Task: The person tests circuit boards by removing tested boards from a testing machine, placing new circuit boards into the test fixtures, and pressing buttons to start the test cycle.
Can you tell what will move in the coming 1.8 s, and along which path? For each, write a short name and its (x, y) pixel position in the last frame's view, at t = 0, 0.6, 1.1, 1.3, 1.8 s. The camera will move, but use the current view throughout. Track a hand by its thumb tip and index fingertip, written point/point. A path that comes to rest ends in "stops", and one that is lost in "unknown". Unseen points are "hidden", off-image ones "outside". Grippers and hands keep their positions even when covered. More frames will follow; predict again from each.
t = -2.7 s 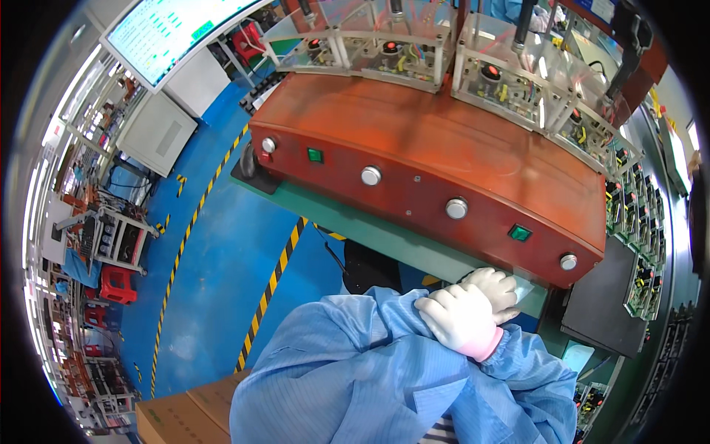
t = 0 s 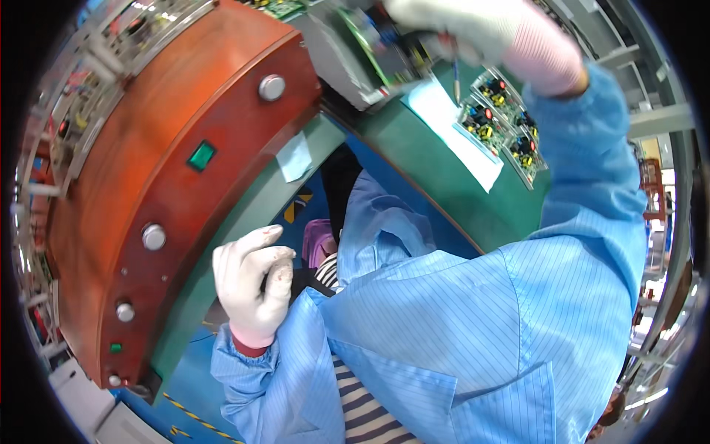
green circuit board with metal side rails: (385, 47) (593, 113) (575, 94) (610, 97) (522, 75)
left hand: (352, 282)/(344, 271) (406, 245)/(405, 239) (399, 243)/(396, 234) (404, 242)/(402, 233) (401, 250)/(398, 241)
right hand: outside (591, 123)/(581, 130) (583, 94)/(573, 90) (611, 103)/(600, 99) (547, 76)/(540, 65)

